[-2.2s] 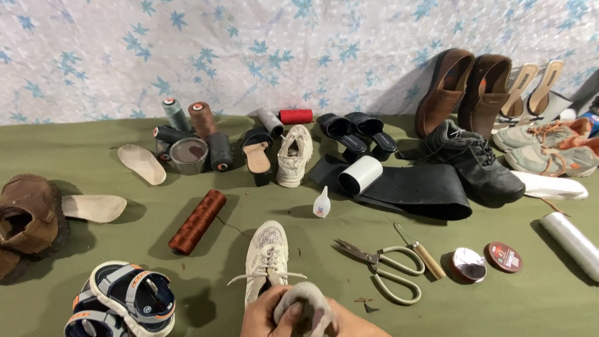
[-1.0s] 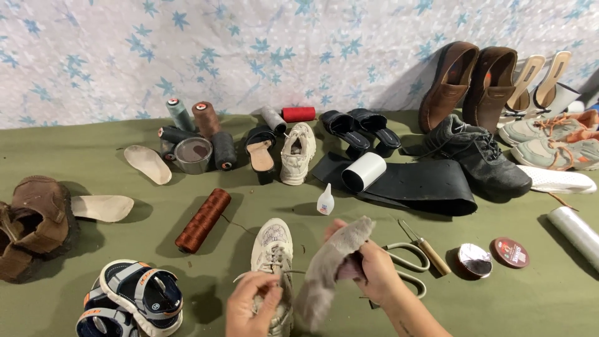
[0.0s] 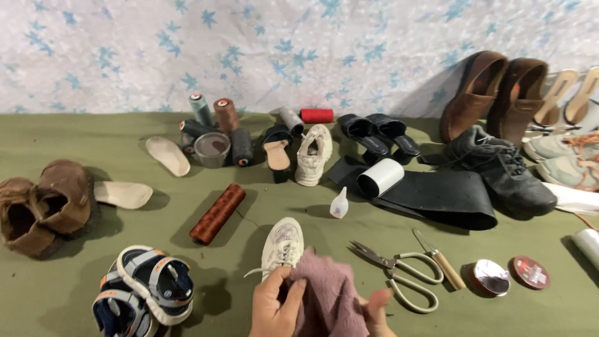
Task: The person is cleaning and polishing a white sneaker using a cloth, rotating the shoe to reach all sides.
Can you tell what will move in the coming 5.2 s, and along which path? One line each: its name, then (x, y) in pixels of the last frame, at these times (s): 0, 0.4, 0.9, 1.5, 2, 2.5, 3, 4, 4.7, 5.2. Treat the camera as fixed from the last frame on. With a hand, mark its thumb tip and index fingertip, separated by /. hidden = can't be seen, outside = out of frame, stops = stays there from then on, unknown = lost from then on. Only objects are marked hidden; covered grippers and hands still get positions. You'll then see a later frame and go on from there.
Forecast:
white lace-up sneaker: (282, 257) (284, 276) (285, 284) (273, 272) (266, 254) (287, 263) (276, 267) (274, 263) (276, 266) (288, 261)
mauve and grey cloth: (326, 298) (352, 221) (298, 236) (302, 291) (355, 252) (364, 236) (312, 233) (313, 231) (320, 250) (351, 257)
left hand: (303, 282)/(299, 288) (307, 312)/(284, 268) (292, 309)/(284, 272) (287, 313)/(278, 295) (296, 294)/(281, 280) (311, 239)/(296, 258) (321, 224)/(329, 245) (327, 240)/(307, 257) (335, 257)/(311, 274) (341, 293)/(318, 269)
right hand: (372, 288)/(311, 271) (361, 229)/(352, 224) (300, 242)/(293, 229) (297, 309)/(289, 278) (366, 251)/(346, 239) (359, 249)/(360, 249) (307, 238)/(306, 235) (310, 226)/(302, 235) (318, 255)/(311, 262) (348, 253)/(342, 264)

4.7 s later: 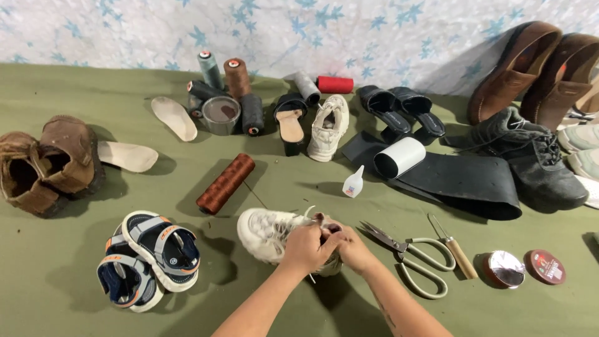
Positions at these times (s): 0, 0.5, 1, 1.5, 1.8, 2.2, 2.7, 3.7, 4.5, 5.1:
white lace-up sneaker: (281, 240) (295, 236) (312, 236) (312, 237) (314, 238) (313, 240) (312, 239) (313, 241) (313, 242) (313, 237)
mauve and grey cloth: (327, 226) (359, 235) (332, 265) (320, 248) (324, 245) (332, 235) (325, 252) (351, 242) (360, 231) (349, 218)
left hand: (342, 234)/(316, 249) (347, 271)/(325, 246) (328, 294)/(314, 232) (329, 291)/(311, 232) (332, 291)/(313, 232) (331, 291)/(312, 232) (329, 292)/(311, 234) (328, 293)/(311, 233) (328, 293)/(309, 234) (333, 296)/(307, 236)
right hand: (325, 231)/(316, 236) (356, 231)/(349, 241) (338, 281)/(328, 275) (323, 252)/(314, 244) (339, 250)/(317, 215) (341, 239)/(339, 214) (345, 248)/(343, 248) (346, 246)/(348, 248) (355, 230)/(354, 242) (339, 237)/(337, 250)

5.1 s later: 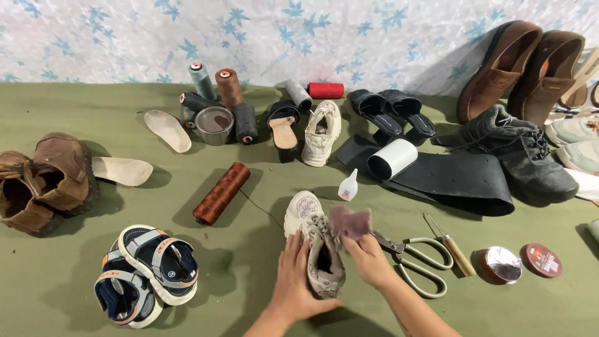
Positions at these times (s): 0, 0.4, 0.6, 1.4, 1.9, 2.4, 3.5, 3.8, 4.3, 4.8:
white lace-up sneaker: (314, 243) (313, 239) (314, 241) (307, 234) (304, 230) (308, 227) (322, 237) stops
mauve and grey cloth: (349, 223) (340, 258) (344, 216) (331, 263) (313, 262) (310, 259) (306, 284) (302, 274) (310, 274) (308, 263)
left hand: (337, 302)/(308, 242) (337, 293)/(307, 241) (333, 293)/(308, 241) (321, 291)/(299, 234) (322, 283)/(295, 236) (319, 280)/(300, 238) (313, 275)/(299, 241) (312, 269)/(294, 238) (320, 280)/(296, 240) (313, 283)/(297, 237)
right hand: (340, 241)/(339, 255) (336, 276)/(322, 274) (341, 235)/(338, 241) (330, 277)/(315, 266) (317, 273)/(304, 259) (317, 264)/(304, 252) (306, 311)/(302, 299) (306, 276)/(301, 260) (305, 266)/(303, 256) (305, 252)/(312, 258)

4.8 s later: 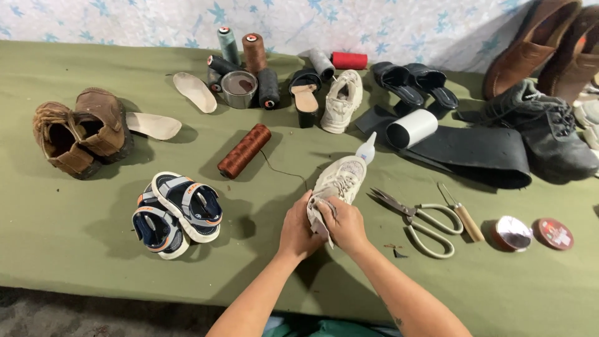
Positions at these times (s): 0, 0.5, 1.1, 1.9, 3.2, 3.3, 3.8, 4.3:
mauve and grey cloth: (320, 215) (319, 217) (316, 220) (315, 215) (319, 217) (318, 220) (321, 231) (316, 216)
left hand: (324, 236)/(311, 193) (318, 230)/(311, 191) (322, 226)/(310, 193) (320, 224)/(310, 195) (322, 227)/(312, 194) (324, 230)/(310, 194) (323, 237)/(310, 200) (321, 235)/(304, 205)
right hand: (318, 205)/(325, 212) (309, 217)/(323, 208) (303, 220)/(324, 220) (302, 222)/(322, 216) (312, 224)/(325, 224) (313, 219)/(329, 224) (321, 242)/(323, 228) (314, 217)/(330, 227)

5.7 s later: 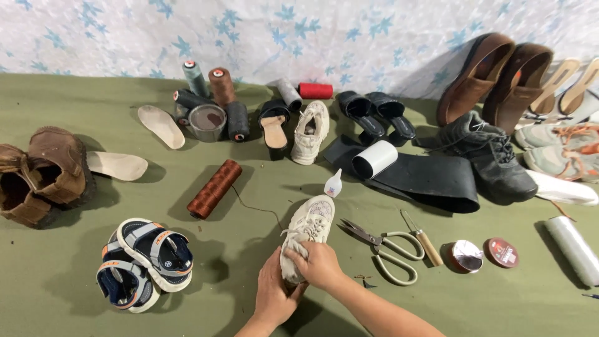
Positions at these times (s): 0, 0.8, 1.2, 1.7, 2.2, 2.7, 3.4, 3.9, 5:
white lace-up sneaker: (308, 234) (315, 236) (305, 241) (298, 243) (309, 229) (302, 237) (293, 253) (294, 247) (294, 244)
mauve and grey cloth: (295, 253) (295, 258) (331, 231) (335, 251) (347, 219) (347, 192) (300, 215) (302, 216) (286, 243)
left hand: (306, 283)/(279, 249) (302, 288)/(282, 252) (273, 267)/(281, 251) (305, 272)/(310, 252) (311, 274)/(288, 232) (300, 273)/(282, 238) (291, 262)/(285, 237) (285, 256)/(282, 238) (274, 253)/(279, 239)
right hand: (285, 254)/(299, 258) (283, 279)/(300, 270) (317, 238)/(325, 251) (327, 249)/(337, 265) (348, 208)/(343, 192) (343, 198)/(341, 180) (292, 231)/(291, 206) (294, 233)/(295, 207) (282, 265)/(272, 233)

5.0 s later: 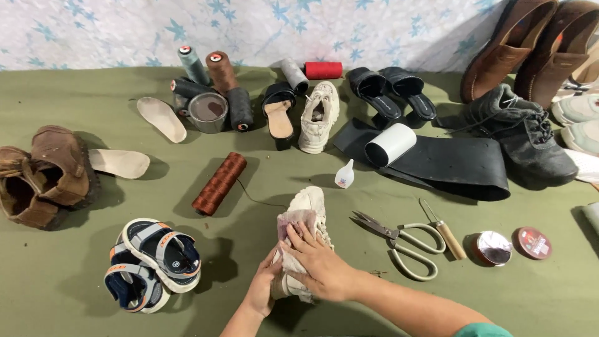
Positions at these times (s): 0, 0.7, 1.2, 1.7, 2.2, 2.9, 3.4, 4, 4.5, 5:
white lace-up sneaker: (304, 242) (301, 251) (306, 255) (288, 239) (282, 233) (285, 236) (282, 235) (282, 239) (285, 235) (285, 234)
mauve and grey cloth: (295, 243) (304, 213) (315, 201) (305, 221) (290, 251) (283, 242) (285, 233) (282, 232) (287, 221) (276, 245)
left hand: (283, 253)/(288, 236) (286, 258)/(289, 236) (293, 280)/(292, 248) (267, 258)/(279, 241) (261, 248)/(278, 236) (263, 247)/(281, 239) (261, 243)/(282, 234) (258, 243)/(280, 235) (269, 251)/(280, 236) (265, 253)/(278, 234)
right hand: (291, 267)/(279, 233) (292, 252)/(292, 211) (323, 191)/(315, 182) (320, 222)/(301, 204) (317, 262)/(275, 259) (306, 249)/(276, 247) (289, 245)/(278, 233) (281, 235)/(291, 235) (286, 227)/(290, 226) (281, 266)/(270, 240)

